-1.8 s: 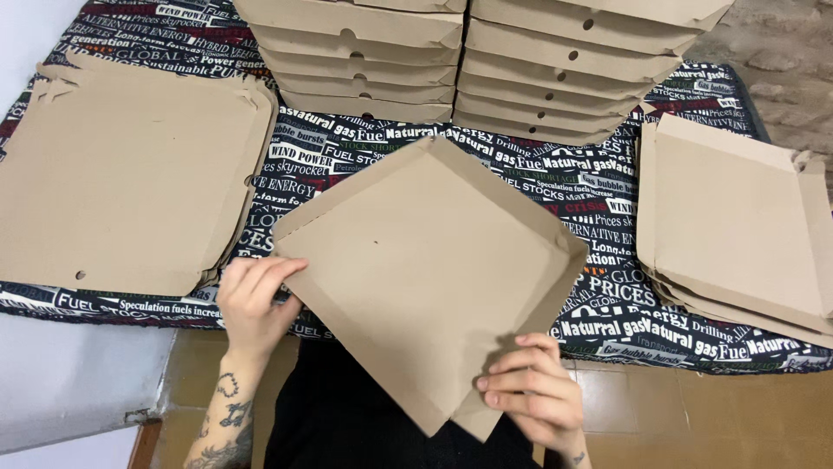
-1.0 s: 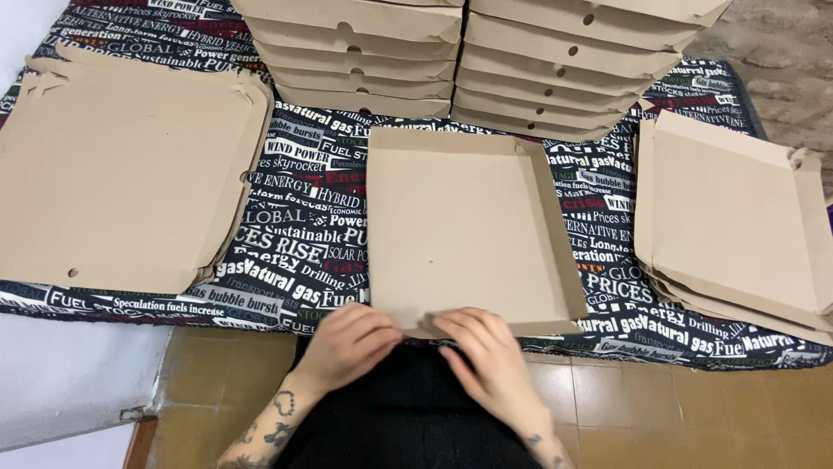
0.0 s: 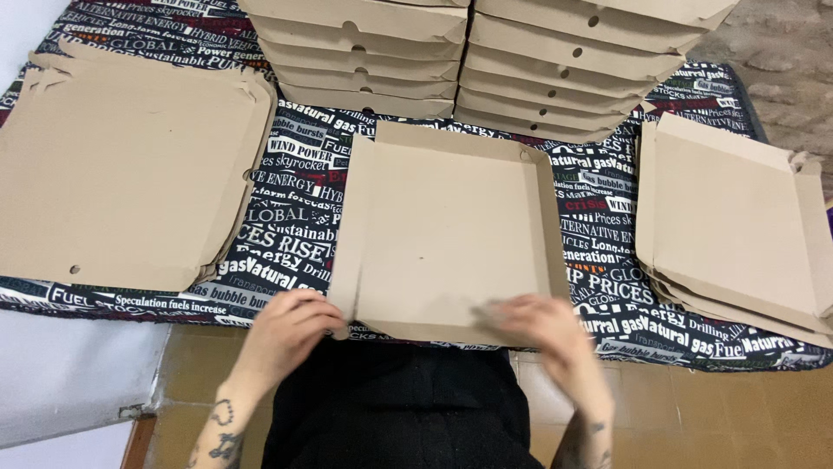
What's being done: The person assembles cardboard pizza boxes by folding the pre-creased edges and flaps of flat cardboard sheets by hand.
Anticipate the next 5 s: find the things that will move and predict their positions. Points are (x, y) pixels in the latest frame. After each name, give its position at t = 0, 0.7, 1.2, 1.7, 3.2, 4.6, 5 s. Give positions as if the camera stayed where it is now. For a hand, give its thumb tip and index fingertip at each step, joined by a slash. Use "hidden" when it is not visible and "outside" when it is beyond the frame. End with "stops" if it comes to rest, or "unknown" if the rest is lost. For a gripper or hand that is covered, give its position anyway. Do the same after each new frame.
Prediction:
cardboard pizza box base: (449, 234) (441, 244) (468, 262) (482, 252) (491, 250) (770, 242) (757, 239)
left hand: (328, 332)/(342, 322) (309, 294)/(299, 265) (373, 312)/(387, 313) (382, 260)/(398, 257) (395, 341)/(447, 338) (377, 259)/(377, 211) outside
right hand: (534, 326)/(486, 321) (478, 339)/(473, 331) (439, 372)/(435, 336) (458, 372)/(451, 361) (511, 340)/(497, 341) (741, 305)/outside (597, 289)/(665, 283)

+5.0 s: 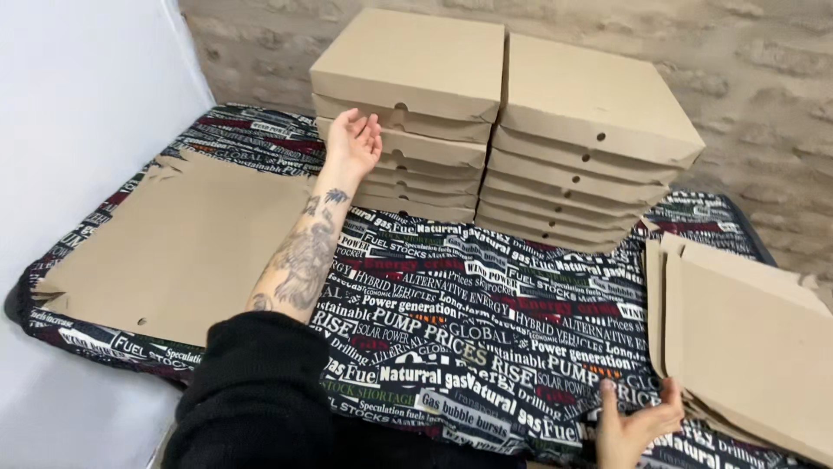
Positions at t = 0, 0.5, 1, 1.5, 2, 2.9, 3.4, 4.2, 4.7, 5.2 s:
cardboard pizza box lid: (410, 63) (402, 76) (390, 239) (446, 315) (450, 308) (445, 377) (487, 322) (481, 315) (480, 326) (489, 369)
cardboard pizza box base: hidden hidden hidden hidden (425, 394) (426, 237) stops
left hand: (357, 113)/(370, 115) (343, 105)/(352, 108) (294, 321)/(300, 301) (375, 393)/(388, 405) (385, 385)/(393, 413) (320, 325)/(272, 274) (403, 351)/(403, 327) (426, 392)/(420, 386) (418, 423)/(414, 415) (353, 323)/(353, 310)
right hand: (606, 384)/(672, 382) (598, 383)/(627, 373) (533, 375)/(524, 340) (538, 359)/(558, 339) (546, 358)/(570, 320) (553, 361)/(541, 358) (587, 389)/(680, 385) (504, 387)/(487, 363) (509, 409)/(504, 413) (606, 447)/(614, 452)

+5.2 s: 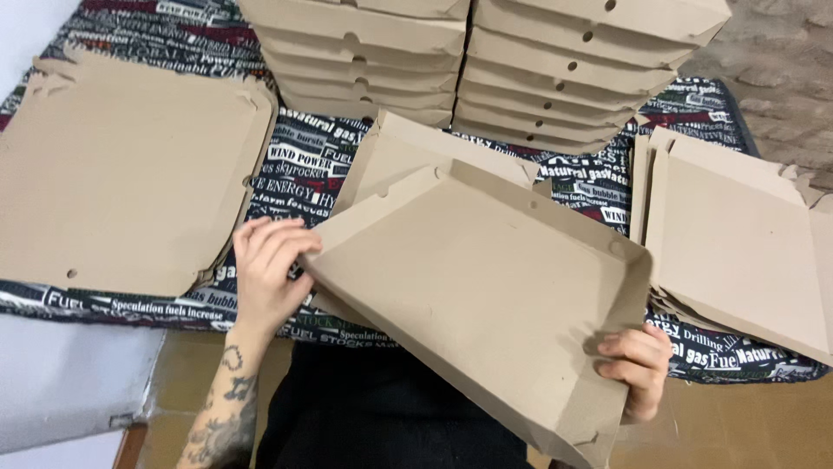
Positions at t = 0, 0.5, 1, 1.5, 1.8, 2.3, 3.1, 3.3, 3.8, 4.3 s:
cardboard pizza box lid: (482, 300) (481, 243) (493, 255) (507, 292) (502, 305) (516, 266) (514, 290) (521, 310) (502, 306) (500, 262)
left hand: (324, 256)/(321, 243) (391, 325)/(391, 322) (429, 364)/(419, 355) (405, 338)/(409, 315) (338, 288)/(334, 269) (395, 333)/(395, 322) (411, 359)/(415, 357) (398, 335)/(397, 309) (331, 306)/(342, 280) (383, 327)/(391, 321)
right hand: (598, 361)/(606, 365) (520, 320)/(592, 336) (498, 332)/(483, 329) (578, 380)/(553, 378) (622, 397)/(636, 388) (508, 338)/(532, 339) (569, 375)/(552, 373) (620, 380)/(600, 391) (640, 362)/(644, 358) (530, 329)/(521, 326)

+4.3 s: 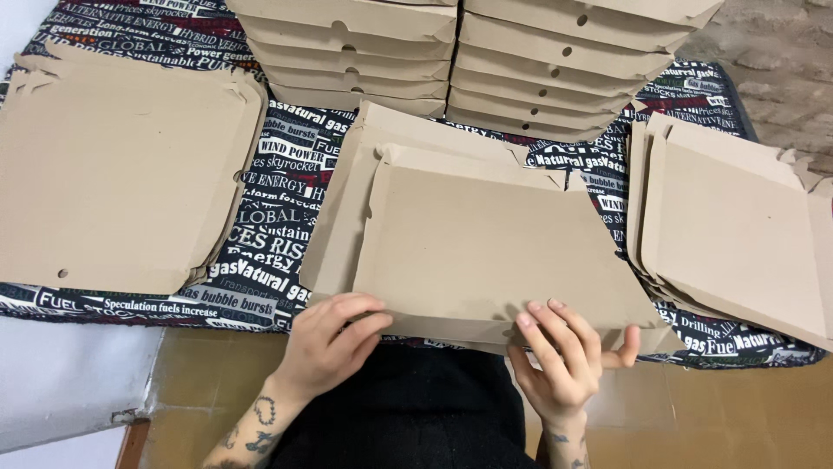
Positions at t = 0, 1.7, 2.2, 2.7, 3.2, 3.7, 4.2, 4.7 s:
cardboard pizza box lid: (495, 254) (539, 274) (476, 160) outside (39, 188) (101, 175) stops
cardboard pizza box base: (358, 176) (358, 176) (358, 176) (358, 176) (415, 245) (415, 220) (407, 222) (411, 215)
left hand: (377, 323)/(385, 316) (414, 323)/(410, 291) (345, 295)/(323, 259) (42, 257)/outside (14, 292)/outside (329, 302)/(336, 293) (296, 311)/(309, 300) (305, 318)/(309, 310)
right hand: (526, 321)/(516, 319) (549, 352)/(541, 385) (547, 362)/(541, 339) (497, 334)/(480, 306) (479, 349)/(476, 333) (500, 351)/(493, 326) (518, 335)/(508, 326) (520, 323)/(515, 316)

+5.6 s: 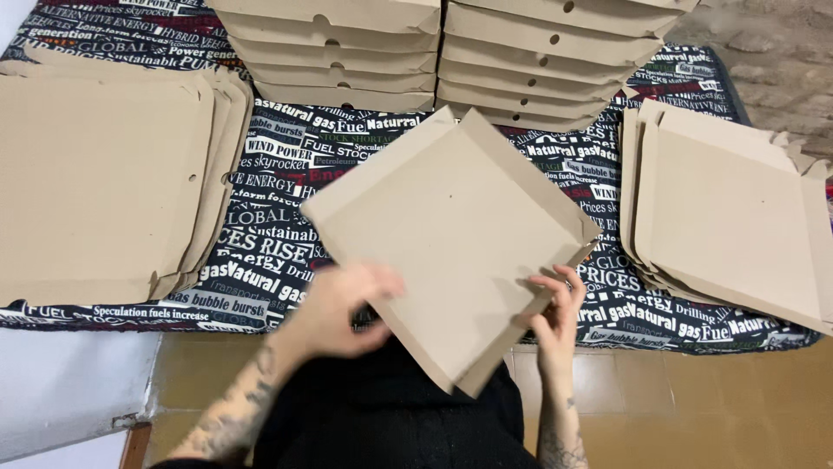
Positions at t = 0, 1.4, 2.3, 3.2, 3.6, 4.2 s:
cardboard pizza box base: (449, 248) (465, 246) (498, 229) (808, 242) outside (771, 215)
left hand: (384, 321)/(402, 293) (344, 284)/(331, 268) (348, 268)/(338, 237) (324, 256)/(328, 228) (333, 263)/(336, 243) (337, 263)/(337, 242)
right hand: (520, 319)/(528, 284) (551, 333)/(581, 331) (539, 336)/(554, 314) (709, 340)/(742, 328) (749, 281)/(788, 280) (726, 282)/(715, 280)

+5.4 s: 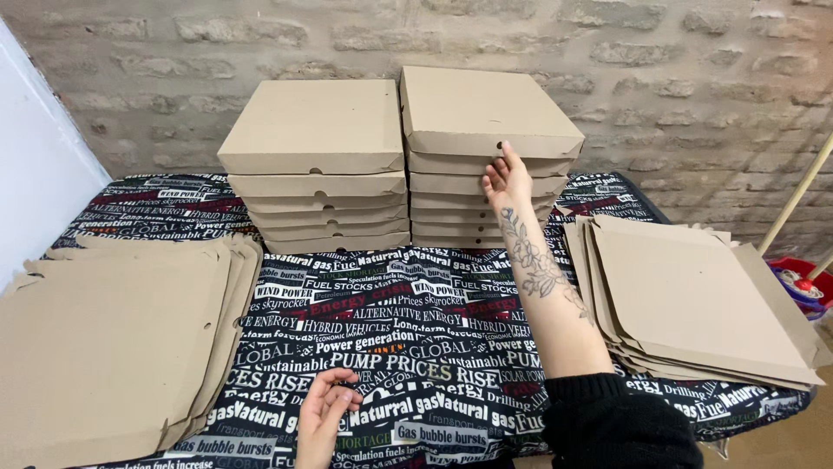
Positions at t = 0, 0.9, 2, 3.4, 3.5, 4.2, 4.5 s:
cardboard pizza box lid: (487, 111) (449, 362) (404, 319) (436, 328) (434, 326) (438, 329) (462, 361)
left hand: (348, 393)/(352, 374) (271, 391)/(322, 376) (321, 338)/(310, 301) (374, 408)/(370, 393) (379, 408)/(371, 396) (401, 437)/(401, 428) (382, 416)/(384, 409)
right hand: (505, 142)/(501, 153) (598, 352)/(579, 331) (503, 312)/(513, 280) (482, 400)/(486, 382) (481, 401)/(484, 389) (478, 396)/(469, 392) (528, 427)/(521, 446)

